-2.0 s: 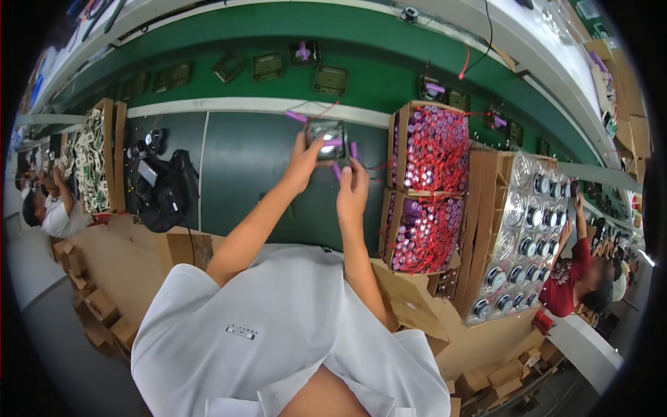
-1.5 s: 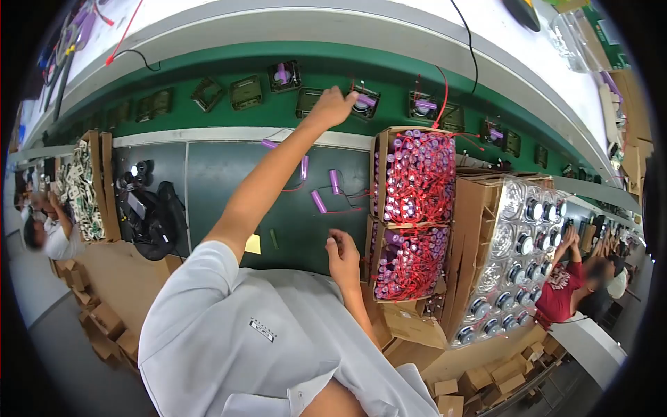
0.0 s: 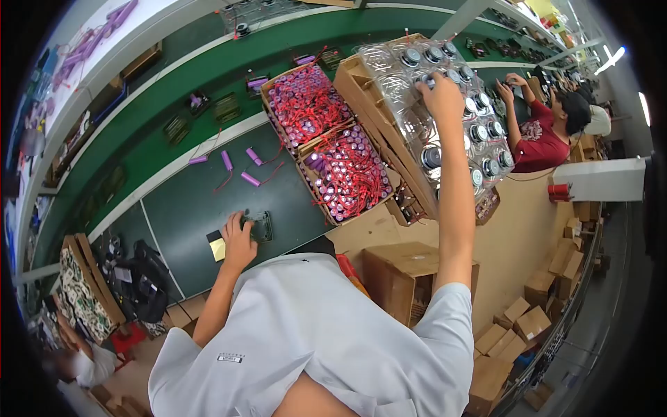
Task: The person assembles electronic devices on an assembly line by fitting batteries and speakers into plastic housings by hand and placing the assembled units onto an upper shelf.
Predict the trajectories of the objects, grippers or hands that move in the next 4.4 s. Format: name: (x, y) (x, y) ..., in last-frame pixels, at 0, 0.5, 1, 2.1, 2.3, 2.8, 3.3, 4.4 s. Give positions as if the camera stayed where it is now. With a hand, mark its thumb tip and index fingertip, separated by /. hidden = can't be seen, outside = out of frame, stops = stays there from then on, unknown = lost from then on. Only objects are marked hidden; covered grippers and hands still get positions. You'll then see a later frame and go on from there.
dark green plastic housing: (257, 226) (253, 230) (255, 221) (255, 217) (255, 217) (246, 217) (246, 215) (252, 215)
round silver speaker: (427, 82) (427, 66) (251, 229) (257, 217) (258, 219) (250, 217) (250, 217) (256, 217)
purple battery with wires: (198, 160) (198, 160) (198, 160) (198, 160) (198, 160) (198, 160) (195, 162) (253, 217)
left hand: (252, 242)/(251, 223) (255, 248)/(243, 222) (260, 239)/(242, 218) (261, 238)/(244, 214) (261, 236)/(241, 211) (220, 211)/(208, 194) (199, 167)/(196, 163) (249, 221)/(240, 220)
right hand: (421, 85)/(435, 79) (417, 67)/(433, 62) (262, 235)/(250, 223) (264, 241)/(259, 223) (269, 242)/(264, 224) (262, 216)/(261, 211) (262, 215)/(260, 209) (263, 206)/(274, 201)

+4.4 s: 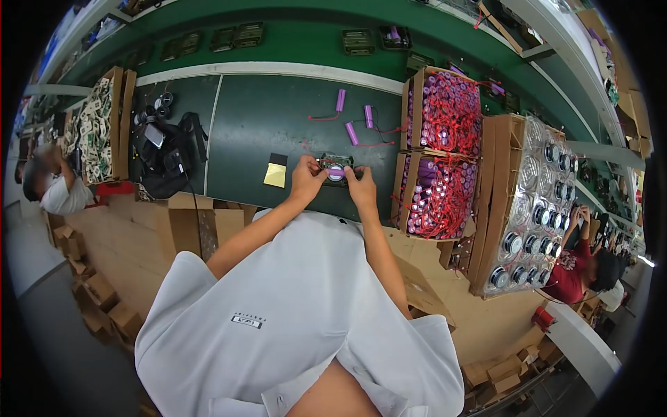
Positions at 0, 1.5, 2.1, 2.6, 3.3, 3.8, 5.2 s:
dark green plastic housing: (336, 170) (386, 47) stops
dark green plastic housing: (223, 39) (226, 45) (347, 169) (336, 172) (324, 170) (329, 168) (332, 165)
round silver speaker: hidden hidden (546, 213) (346, 180) (329, 171) stops
purple battery with wires: (336, 172) (341, 35) stops
purple battery with wires: (352, 133) (352, 133) (352, 133) (352, 133) (352, 133) (352, 133) (333, 167)
left hand: (326, 170)/(317, 163) (228, 64)/(224, 54) (314, 159)/(329, 158) (317, 159)/(332, 141) (325, 188)/(326, 154) (322, 187)/(328, 151) (322, 166)/(317, 164)
right hand: (349, 167)/(359, 169) (407, 187)/(402, 185) (541, 209)/(549, 211) (347, 192)/(349, 175) (332, 183)/(332, 170) (346, 167)/(349, 157) (344, 162)/(355, 158)

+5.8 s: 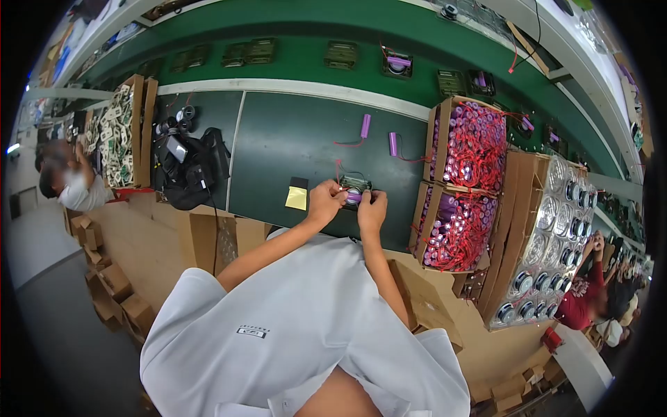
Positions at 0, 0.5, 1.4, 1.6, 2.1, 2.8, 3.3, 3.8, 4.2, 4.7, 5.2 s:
dark green plastic housing: (354, 193) (346, 189) (327, 43) stops
dark green plastic housing: (236, 54) (236, 54) (241, 51) (248, 58) (381, 202) (373, 204) (374, 199) (377, 197) (376, 198) (376, 192) (367, 192)
round silver speaker: hidden hidden hidden hidden hidden (592, 263) (370, 206) (369, 202) (374, 197) (374, 193) (368, 192)
purple battery with wires: (353, 196) (346, 189) (319, 41) stops
left hand: (345, 193)/(341, 192) (341, 185)/(337, 175) (253, 66)/(242, 52) (258, 67)/(248, 59) (358, 227)/(378, 218) (361, 219)/(378, 194) (364, 212)/(375, 190) (365, 217)/(371, 188) (367, 210)/(367, 182) (368, 202)/(369, 181) (363, 192)/(360, 180)
right hand: (367, 190)/(372, 195) (361, 180)/(362, 181) (373, 207)/(371, 204) (382, 204)/(377, 201) (382, 208)/(373, 204) (580, 269)/(588, 265) (370, 216)/(379, 198) (375, 213)/(381, 197) (371, 220)/(377, 209) (386, 217)/(387, 211) (374, 220)/(381, 217)

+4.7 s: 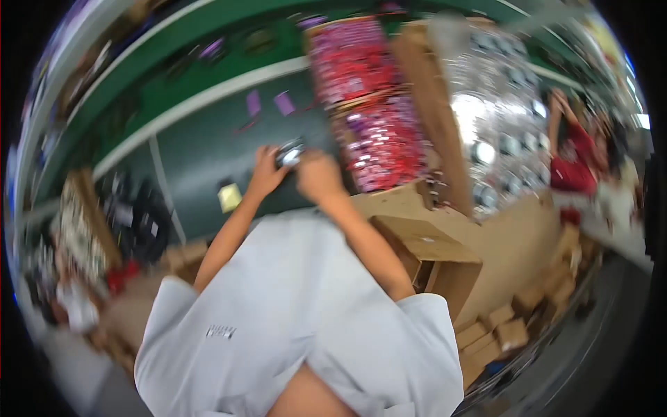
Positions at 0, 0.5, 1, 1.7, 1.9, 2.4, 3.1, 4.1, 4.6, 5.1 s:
dark green plastic housing: (291, 154) (283, 159) (278, 161) (273, 155) (273, 155) (280, 161) (196, 103) (209, 69) stops
dark green plastic housing: hidden hidden hidden hidden hidden (141, 97) (141, 97) (263, 156) (291, 175) (299, 198)
round silver speaker: (291, 156) (285, 159) (280, 164) (275, 157) (275, 157) (282, 164) hidden hidden hidden hidden
round silver speaker: hidden hidden hidden hidden hidden hidden hidden hidden (519, 153) (307, 196)
purple battery with wires: (283, 103) (283, 103) (280, 96) (293, 120) (276, 161) (278, 162) (190, 99) (207, 67) stops
left hand: (288, 167)/(279, 148) (278, 161)/(271, 152) (277, 168)/(257, 152) (278, 169)/(286, 166) (272, 166)/(280, 160) (273, 162)/(266, 165) (189, 100)/(192, 104) (239, 163)/(247, 160) (271, 185)/(278, 177) (281, 170)/(309, 170)
right hand: (303, 168)/(302, 163) (297, 178)/(303, 173) (275, 101)/(281, 92) (307, 115)/(304, 109) (292, 156)/(290, 153) (291, 157)/(297, 156) (264, 146)/(261, 149) (506, 156)/(521, 153) (510, 154)/(526, 143) (311, 212)/(303, 189)

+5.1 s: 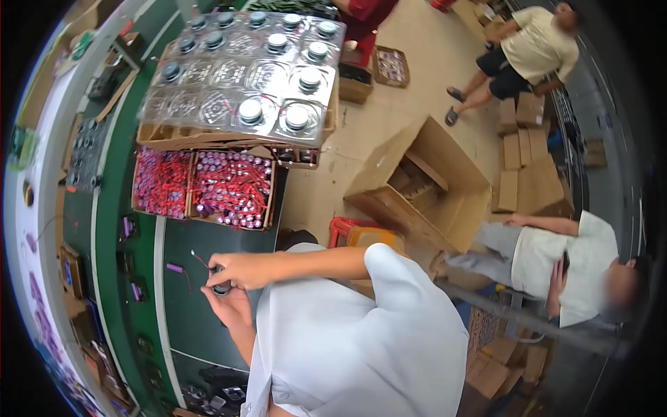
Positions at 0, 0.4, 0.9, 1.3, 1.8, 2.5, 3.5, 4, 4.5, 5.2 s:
dark green plastic housing: (224, 289) (229, 269) (224, 273) (220, 274) (212, 282) (218, 281) (212, 283) (212, 283) (218, 277) (130, 293)
round silver speaker: (220, 285) (226, 263) (221, 281) (221, 276) (214, 282) (219, 281) (214, 284) (214, 284) (224, 274) hidden
purple battery with wires: (175, 268) (175, 268) (175, 268) (175, 268) (175, 268) (214, 294) (218, 307) (220, 295) (216, 282) (126, 299)
left hand: (200, 290)/(212, 269) (219, 266)/(208, 258) (243, 279)/(212, 273) (237, 279)/(210, 274) (192, 278)/(179, 282) (223, 291)/(206, 296) (230, 310)/(222, 305) (224, 294)/(224, 292) (221, 278)/(220, 285) (128, 289)/(140, 287)
right hand: (233, 289)/(212, 286) (236, 264)/(225, 247) (232, 277)/(220, 278) (239, 279)/(231, 276) (204, 254)/(204, 253) (230, 278)/(216, 271) (228, 297)/(215, 291) (227, 275)/(229, 274) (217, 262)/(223, 251) (229, 261)/(233, 264)

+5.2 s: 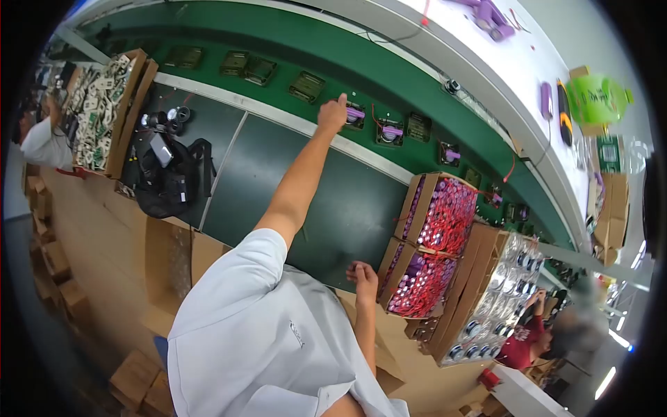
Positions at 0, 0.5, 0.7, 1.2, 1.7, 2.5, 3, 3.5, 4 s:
dark green plastic housing: (353, 116) (382, 135) stops
dark green plastic housing: (260, 71) (267, 71) (276, 101) (339, 258) (335, 250) (333, 246) (339, 244) (344, 249) (344, 246)
round silver speaker: (486, 324) (477, 327) (474, 328) (410, 296) (334, 263) (333, 248) (343, 252) stops
purple battery with wires: (354, 113) (389, 139) stops
purple battery with wires: hidden hidden hidden hidden hidden hidden hidden (458, 300) (339, 257)
left hand: (345, 96)/(339, 110) (260, 80)/(260, 71) (264, 116)/(272, 104) (323, 265)/(337, 258) (330, 261)/(331, 254) (322, 261)/(328, 232) (326, 260)/(334, 231) (337, 264)/(342, 236) (335, 258)/(335, 253)
right hand: (359, 264)/(352, 263) (493, 302)/(494, 302) (479, 325)/(488, 329) (405, 307)/(423, 292) (334, 275)/(342, 257) (328, 262)/(333, 250) (421, 261)/(421, 253) (457, 301)/(452, 293) (347, 260)/(349, 255)

